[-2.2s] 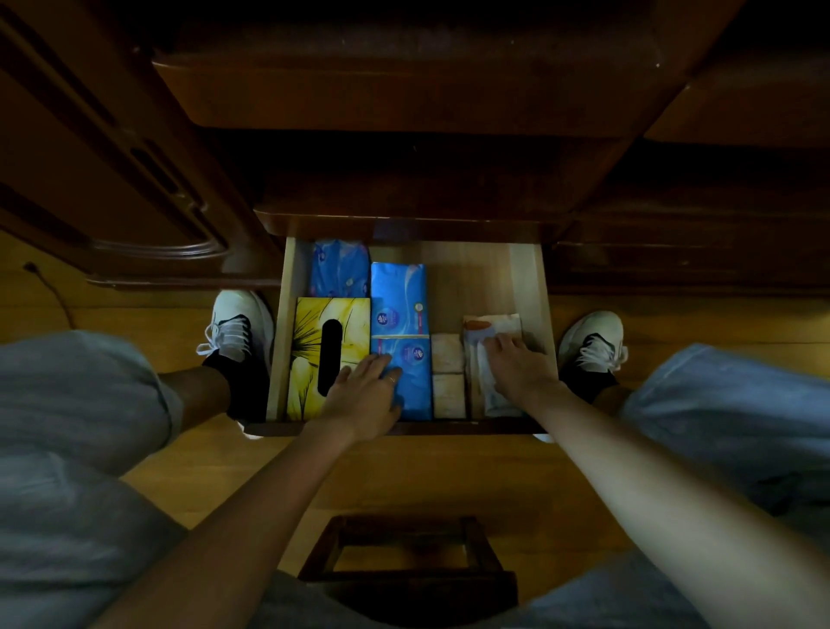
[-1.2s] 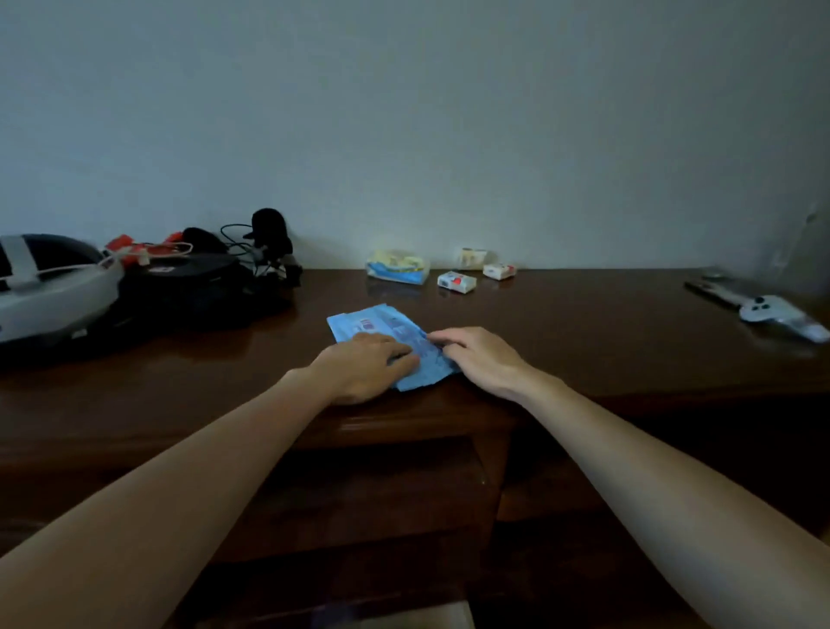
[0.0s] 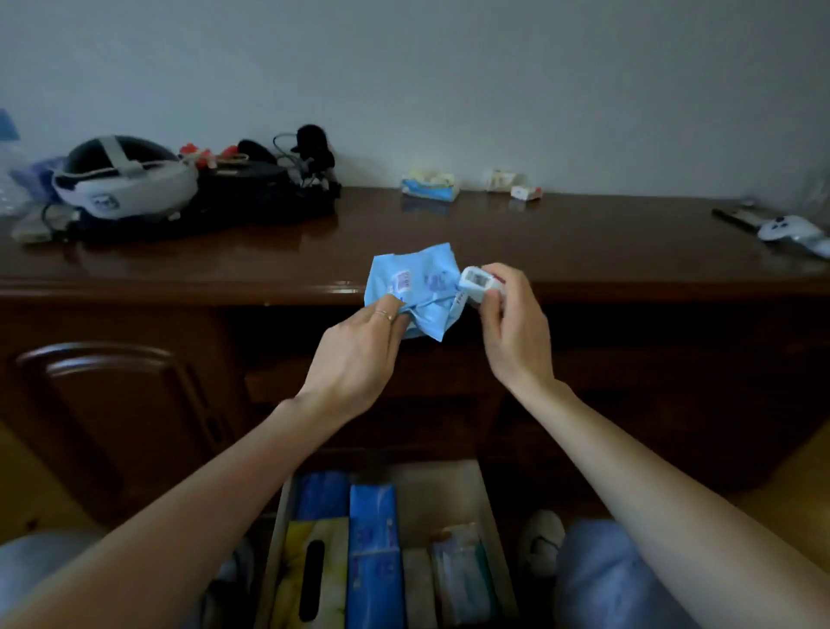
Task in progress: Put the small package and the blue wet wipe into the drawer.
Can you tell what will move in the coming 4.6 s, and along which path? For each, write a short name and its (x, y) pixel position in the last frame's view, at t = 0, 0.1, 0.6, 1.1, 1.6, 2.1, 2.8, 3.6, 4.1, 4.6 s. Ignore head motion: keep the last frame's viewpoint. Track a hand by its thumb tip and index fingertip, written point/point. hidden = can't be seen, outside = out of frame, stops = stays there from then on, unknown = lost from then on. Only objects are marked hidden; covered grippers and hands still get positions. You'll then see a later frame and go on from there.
light blue wet wipe pack: (415, 292) (409, 351) (342, 479) (348, 487) (388, 513) (387, 538) (379, 505) (434, 510) (436, 483) (428, 498)
small white cartoon tissue packet: (480, 284) (481, 356) (420, 550) (414, 572) stops
left hand: (405, 315)/(396, 325) (393, 390)/(396, 378) (318, 494)/(321, 509) (326, 498)/(331, 512) (339, 504)/(353, 510) (375, 531)/(375, 534) (363, 490)/(372, 506) (426, 522)/(420, 497) (369, 548)/(370, 529) (380, 562)/(380, 540)
right hand: (491, 284)/(486, 268) (488, 353)/(493, 339) (420, 547)/(423, 536) (405, 559)/(416, 560) (419, 519)/(423, 510) (392, 579)/(398, 500) (419, 512)/(405, 489) (446, 519)/(445, 517) (457, 484)/(457, 478) (423, 516)/(429, 487)

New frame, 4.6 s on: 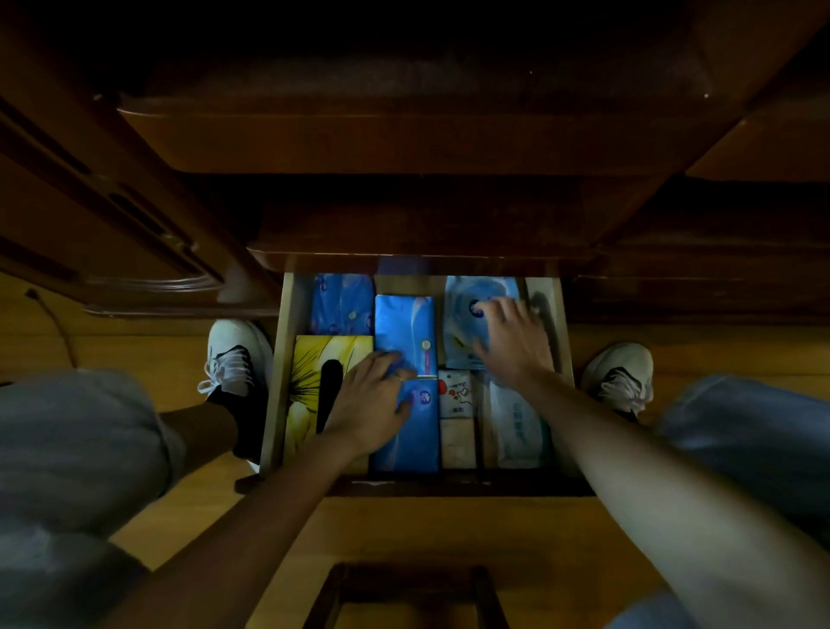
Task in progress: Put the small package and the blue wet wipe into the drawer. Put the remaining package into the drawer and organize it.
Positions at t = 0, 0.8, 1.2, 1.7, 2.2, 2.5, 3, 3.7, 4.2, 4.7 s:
light blue wet wipe pack: (480, 319) (488, 312) (462, 318) (469, 319) (467, 317) (468, 310) stops
left hand: (412, 396)/(414, 367) (407, 406)/(409, 371) (405, 406)/(410, 372) (402, 407)/(407, 372) (419, 389)/(421, 340) (467, 207)/(505, 172) unknown
right hand: (471, 339)/(482, 304) (456, 343)/(494, 292) (461, 330)/(479, 286) (484, 322)/(494, 314) (497, 337)/(498, 309) (573, 229)/(548, 206) outside outside outside outside

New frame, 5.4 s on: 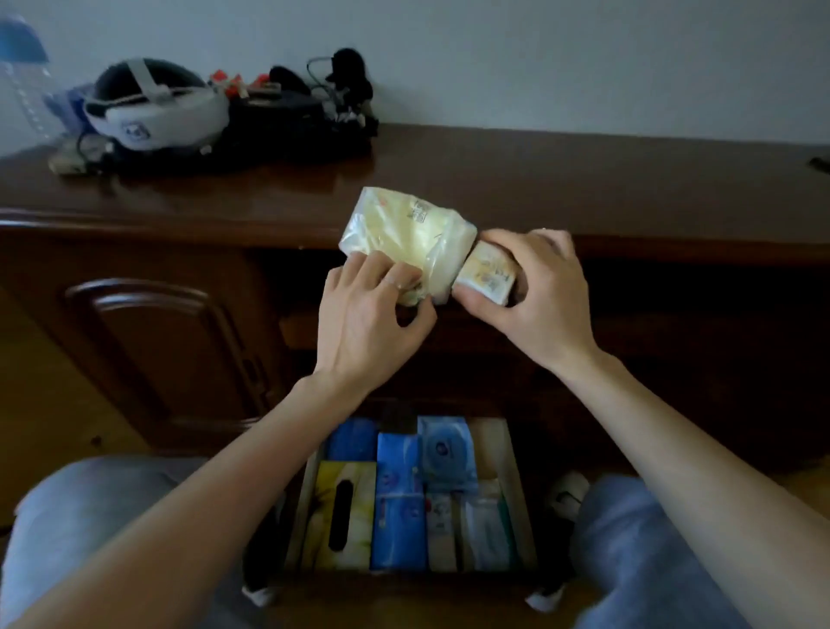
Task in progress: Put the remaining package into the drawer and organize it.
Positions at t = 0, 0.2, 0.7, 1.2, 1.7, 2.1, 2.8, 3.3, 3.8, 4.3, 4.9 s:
light blue wet wipe pack: (447, 453) (447, 453) (447, 453) (447, 453) (445, 453) (451, 448) (445, 483) (377, 491) stops
pale yellow soft tissue pack: (407, 243) (372, 369) (338, 478) (332, 485) stops
small pinkish cartoon tissue packet: (550, 241) (513, 380) (457, 460) (415, 520) (400, 499) (401, 495) (396, 468) (387, 472) (445, 463) (433, 464) hidden
small cream-yellow tissue packet: (488, 274) (468, 408) (430, 472) (384, 534) (371, 524) (373, 518) (365, 503) (360, 497) (381, 482) (411, 449) (433, 465)
left hand: (424, 296)/(411, 281) (383, 417)/(376, 404) (348, 494)/(339, 473) (406, 517)/(405, 514) (395, 499)/(388, 496) (395, 495)/(387, 490) (388, 472)/(384, 470) (385, 476)/(372, 465) (378, 483)/(381, 460) (408, 454)/(408, 435) (366, 478)/(344, 444)
right hand: (461, 287)/(491, 238) (447, 418)/(464, 375) (414, 478)/(425, 463) (397, 535)/(409, 483) (458, 460)/(475, 459) (472, 443)/(470, 451) (471, 478)/(471, 472) (404, 482)/(401, 494) (446, 459)/(452, 441) (425, 435)/(422, 438) (430, 463)/(440, 447)

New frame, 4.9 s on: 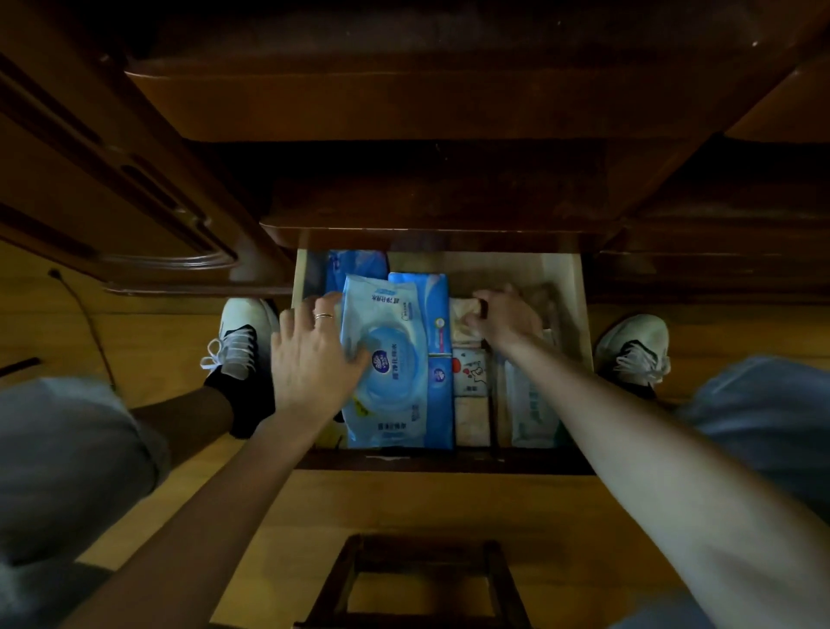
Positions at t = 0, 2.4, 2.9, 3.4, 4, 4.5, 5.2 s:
light blue wet wipe pack: (385, 363) (518, 377) (521, 377) (521, 377) (517, 376) (533, 378) (520, 381)
stack of white, teal and orange wipe sachets: (532, 399) (637, 419) (634, 414) (431, 361) (416, 353) stops
left hand: (369, 347)/(334, 299) (504, 391)/(499, 391) (565, 366)/(555, 380) (444, 379)/(424, 360) (427, 367)/(408, 353) stops
right hand: (462, 311)/(475, 288) (631, 414)/(624, 362) (635, 411)/(622, 382) (469, 354)/(500, 298) (508, 356)/(511, 318) (524, 353)/(524, 326) (503, 359)/(501, 306)

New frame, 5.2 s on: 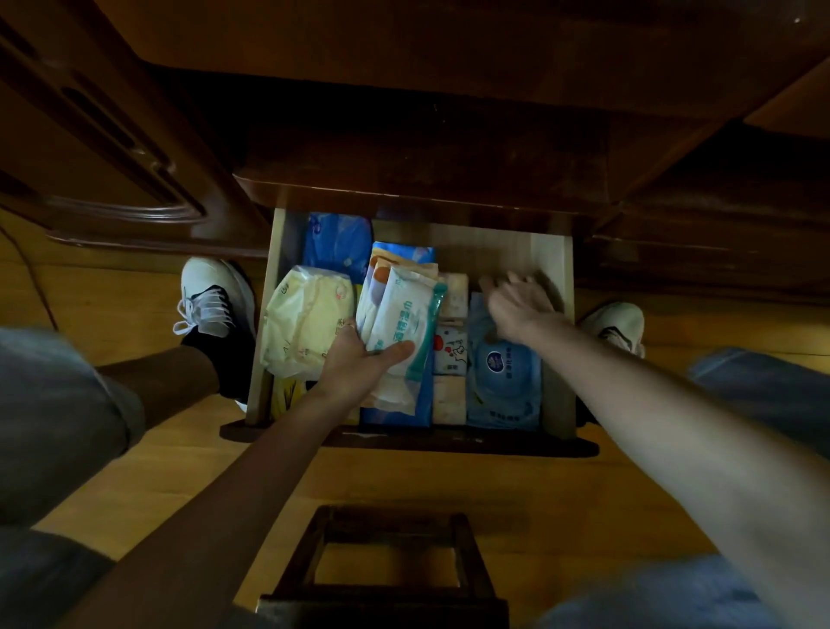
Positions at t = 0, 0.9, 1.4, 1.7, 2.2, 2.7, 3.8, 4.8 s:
pale yellow soft tissue pack: (307, 322) (307, 322) (307, 322) (307, 322) (307, 322) (307, 322) (323, 315) (382, 322)
stack of white, teal and orange wipe sachets: (399, 331) (397, 333) (399, 333) (400, 332) (479, 324) (496, 347) (504, 349) (505, 316)
left hand: (409, 345)/(390, 330) (411, 347)/(393, 328) (408, 349)/(395, 331) (410, 347)/(393, 328) (489, 348)/(466, 313) (439, 345)/(446, 334) (340, 311)/(312, 266) (347, 311)/(337, 301)
right hand: (486, 339)/(488, 286) (497, 392)/(485, 294) (460, 295)/(448, 264) (456, 313)/(448, 284) (476, 321)/(475, 303) (490, 345)/(531, 325) (517, 355)/(531, 321) (392, 316)/(400, 308)

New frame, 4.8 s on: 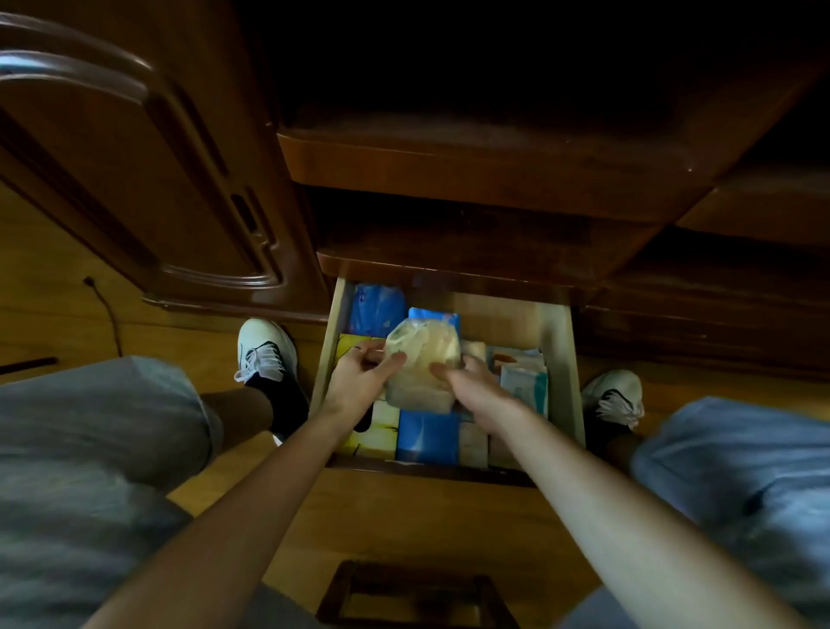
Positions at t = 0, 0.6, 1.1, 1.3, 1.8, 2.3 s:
pale yellow soft tissue pack: (421, 364) (369, 305) (368, 306) (371, 302) (385, 318) hidden
wooden drawer: (449, 385) (449, 385) (449, 385) (449, 385) (447, 387) (452, 327)
left hand: (398, 351)/(388, 345) (343, 326)/(348, 310) (354, 344)/(346, 339) (364, 348)/(359, 323) (400, 508)/(402, 460) (385, 395)/(394, 368)
right hand: (430, 360)/(434, 356) (389, 307)/(397, 298) (384, 323)/(384, 314) (390, 321)/(386, 316) (524, 512)/(520, 469) (533, 411)/(532, 379)

